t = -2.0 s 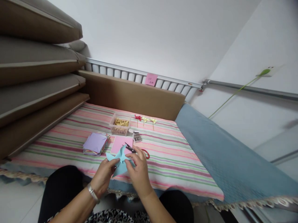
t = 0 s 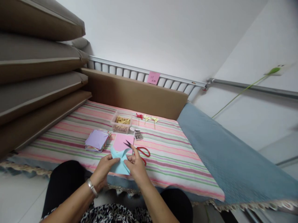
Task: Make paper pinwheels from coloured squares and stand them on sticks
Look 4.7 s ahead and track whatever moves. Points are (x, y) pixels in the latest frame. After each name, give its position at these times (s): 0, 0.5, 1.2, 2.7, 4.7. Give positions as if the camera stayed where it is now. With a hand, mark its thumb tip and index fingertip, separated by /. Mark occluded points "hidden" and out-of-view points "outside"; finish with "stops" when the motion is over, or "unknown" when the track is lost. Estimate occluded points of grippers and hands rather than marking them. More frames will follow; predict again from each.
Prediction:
left hand: (122, 158)/(123, 157) (122, 157)/(122, 157) (125, 164)/(127, 162) (123, 161)/(124, 163) unknown
right hand: (125, 161)/(131, 145) (132, 169)/(125, 166) (128, 166)/(125, 167) (124, 164)/(125, 165) (139, 135)/(137, 135)

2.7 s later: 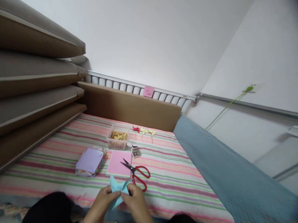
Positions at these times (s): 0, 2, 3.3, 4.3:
light blue paper square: (120, 191) hidden (114, 158) (114, 156)
right hand: (123, 194)/(124, 195) (138, 151)/(135, 152) (123, 156)/(123, 157) (125, 158)/(124, 158)

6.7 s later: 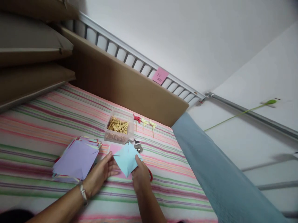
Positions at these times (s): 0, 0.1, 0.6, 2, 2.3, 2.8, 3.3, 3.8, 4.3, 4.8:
light blue paper square: (127, 159) (127, 155) (115, 159) (139, 221) outside outside outside outside outside outside
red-handled scissors: (147, 174) (147, 174) (138, 173) hidden outside outside outside outside outside outside
left hand: (114, 153)/(122, 156) (119, 160)/(124, 158) (116, 157)/(119, 154) (146, 222)/(140, 198) outside/(134, 208) outside/(134, 213) outside/(138, 216) outside/(139, 215) outside/(140, 220) outside
right hand: (135, 155)/(132, 154) (136, 154)/(132, 153) (135, 170)/(133, 166) unknown

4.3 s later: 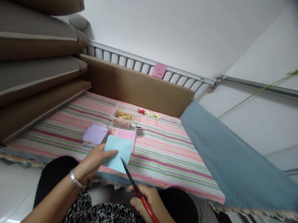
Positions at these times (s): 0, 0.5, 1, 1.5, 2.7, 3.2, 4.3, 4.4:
light blue paper square: (117, 153) (115, 153) (127, 168) (127, 157) (122, 154) stops
red-handled scissors: (139, 193) (156, 185) (147, 163) (148, 166) hidden (141, 192) stops
left hand: (120, 150)/(122, 149) (118, 151)/(118, 151) (127, 163)/(128, 161) (130, 158)/(132, 155) (125, 153)/(126, 151) stops
right hand: (130, 199)/(128, 192) (149, 192)/(146, 176) (138, 167)/(139, 155) (140, 165)/(143, 157) unknown

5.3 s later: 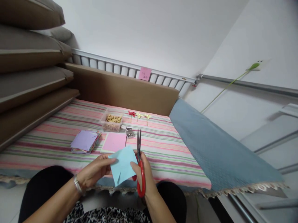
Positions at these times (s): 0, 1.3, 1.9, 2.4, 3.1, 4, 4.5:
light blue paper square: (123, 165) (106, 154) (109, 156) (109, 156) (110, 156) (107, 152) (115, 178)
red-handled scissors: (139, 161) (128, 193) (128, 189) (129, 189) (130, 189) (137, 192) (137, 166)
left hand: (119, 161)/(123, 160) (108, 153)/(111, 151) (111, 154)/(113, 155) (111, 155)/(113, 155) (111, 156)/(113, 154) (109, 152)/(110, 151) (115, 177)/(118, 175)
right hand: (131, 163)/(132, 153) (120, 200)/(120, 199) (119, 198)/(120, 195) (121, 199)/(121, 195) (122, 199)/(122, 194) (134, 200)/(131, 195) (129, 172)/(129, 159)

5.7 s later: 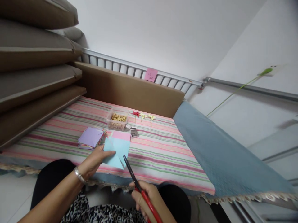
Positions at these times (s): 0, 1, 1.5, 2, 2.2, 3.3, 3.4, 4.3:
light blue paper square: (116, 152) (120, 154) (121, 154) (118, 151) (115, 147) (112, 137) (118, 132) (116, 141)
red-handled scissors: (139, 188) (139, 190) (140, 190) (139, 190) (147, 178) (143, 147) (142, 144) (132, 133)
left hand: (117, 151)/(119, 149) (121, 153)/(123, 151) (122, 153)/(124, 151) (120, 149)/(121, 147) (116, 146)/(117, 144) (113, 136)/(115, 135) (117, 133)/(119, 131) (113, 129)/(118, 134)
right hand: (131, 191)/(130, 186) (131, 194)/(129, 187) (132, 195)/(130, 190) (133, 197)/(130, 190) (147, 182)/(143, 173) (144, 152)/(145, 145) (142, 148)/(143, 142) (122, 137)/(123, 138)

